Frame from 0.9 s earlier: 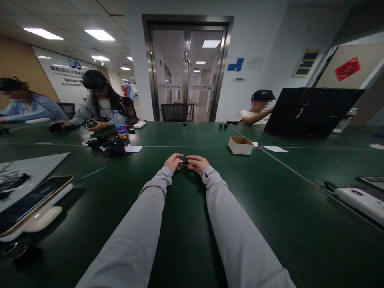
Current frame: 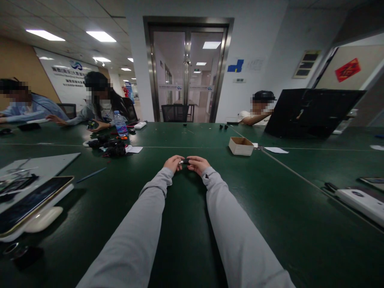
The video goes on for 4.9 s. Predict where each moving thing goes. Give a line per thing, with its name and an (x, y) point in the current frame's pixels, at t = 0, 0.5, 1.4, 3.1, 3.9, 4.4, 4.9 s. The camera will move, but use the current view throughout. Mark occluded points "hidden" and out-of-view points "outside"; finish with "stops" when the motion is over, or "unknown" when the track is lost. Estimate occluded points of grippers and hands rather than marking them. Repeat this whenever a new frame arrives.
small black lens module: (23, 255) (23, 255) (23, 255) hidden (173, 169) (190, 161) (189, 160)

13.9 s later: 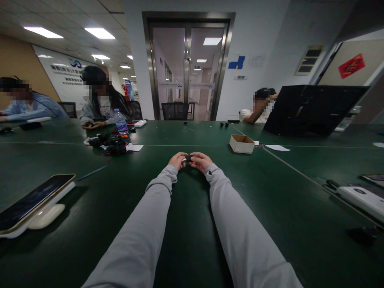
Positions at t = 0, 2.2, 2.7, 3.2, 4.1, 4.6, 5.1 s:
small black lens module: (362, 235) hidden (307, 207) (215, 168) (187, 160) stops
small black lens module: (188, 159) hidden hidden hidden (15, 263) stops

